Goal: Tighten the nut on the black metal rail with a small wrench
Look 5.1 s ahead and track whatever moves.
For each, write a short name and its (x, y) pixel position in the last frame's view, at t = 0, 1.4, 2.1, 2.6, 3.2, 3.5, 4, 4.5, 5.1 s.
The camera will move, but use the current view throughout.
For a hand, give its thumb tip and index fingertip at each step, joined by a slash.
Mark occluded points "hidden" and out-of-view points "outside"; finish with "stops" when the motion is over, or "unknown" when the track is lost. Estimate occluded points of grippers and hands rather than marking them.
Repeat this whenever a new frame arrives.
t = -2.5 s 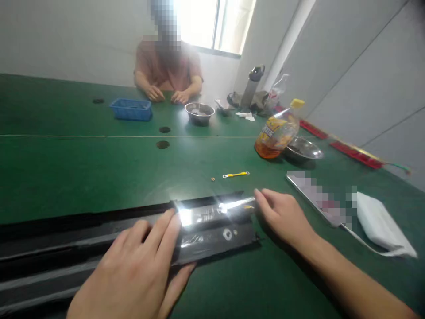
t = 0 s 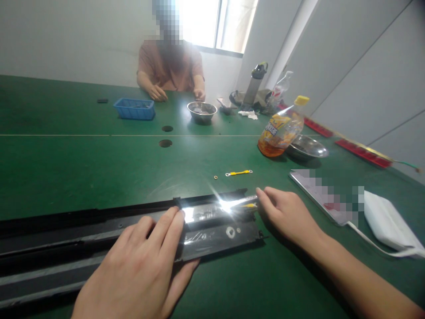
right hand: (255, 191)/(270, 210) (255, 191)/(269, 209) (255, 191)/(270, 210) (255, 191)/(268, 209) (259, 195)/(268, 215) (260, 196)/(265, 211) (264, 199)/(268, 216) (266, 204)/(270, 221) (260, 196)/(268, 217)

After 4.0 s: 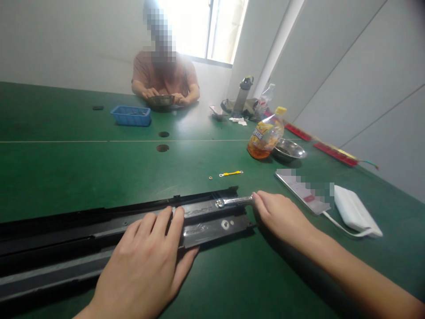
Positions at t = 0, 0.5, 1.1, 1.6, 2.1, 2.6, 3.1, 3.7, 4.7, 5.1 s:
right hand: (252, 195)/(257, 210) (254, 198)/(259, 213) (249, 192)/(257, 211) (249, 193)/(256, 209) (249, 195)/(259, 214) (249, 195)/(261, 216) (248, 191)/(258, 211) (246, 185)/(257, 201) (248, 188)/(253, 205) (251, 197)/(260, 213)

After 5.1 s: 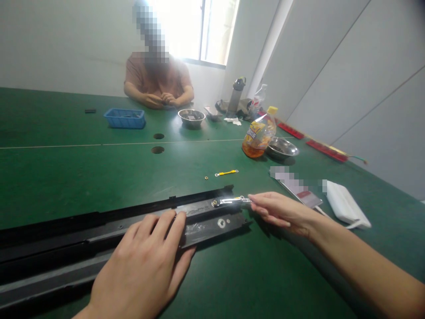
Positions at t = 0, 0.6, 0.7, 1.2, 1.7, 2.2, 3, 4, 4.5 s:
right hand: (246, 195)/(255, 210) (243, 194)/(252, 209) (243, 194)/(251, 208) (242, 187)/(251, 202) (238, 182)/(249, 198) (240, 189)/(252, 201) (235, 181)/(244, 193) (235, 178)/(244, 194) (234, 180)/(244, 196)

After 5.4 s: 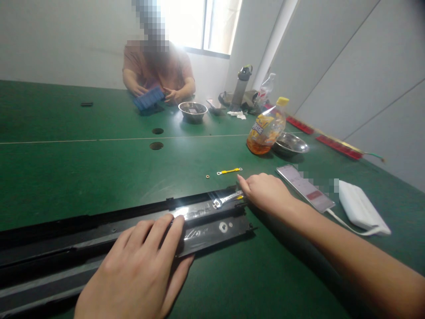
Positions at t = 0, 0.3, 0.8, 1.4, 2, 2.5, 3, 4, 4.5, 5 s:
right hand: (239, 179)/(250, 195) (245, 190)/(258, 209) (245, 189)/(259, 210) (244, 189)/(258, 210) (241, 180)/(253, 196) (240, 178)/(249, 195) stops

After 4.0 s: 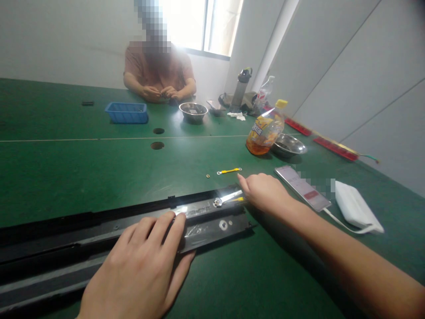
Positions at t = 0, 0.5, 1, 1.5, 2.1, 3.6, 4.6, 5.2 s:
right hand: (239, 178)/(249, 193) (240, 179)/(251, 194) (238, 177)/(248, 194) (240, 182)/(245, 188) (236, 181)/(241, 184) (251, 185)/(261, 203) stops

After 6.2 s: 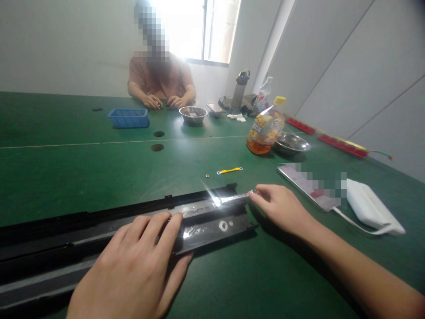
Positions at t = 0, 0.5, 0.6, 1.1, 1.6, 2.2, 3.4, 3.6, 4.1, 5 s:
right hand: (249, 193)/(260, 207) (250, 193)/(260, 206) (251, 193)/(261, 207) (251, 188)/(262, 205) (251, 184)/(267, 203) (249, 185)/(265, 203) (258, 178)/(268, 204) (249, 185)/(264, 205) (253, 180)/(269, 203) (256, 178)/(268, 204)

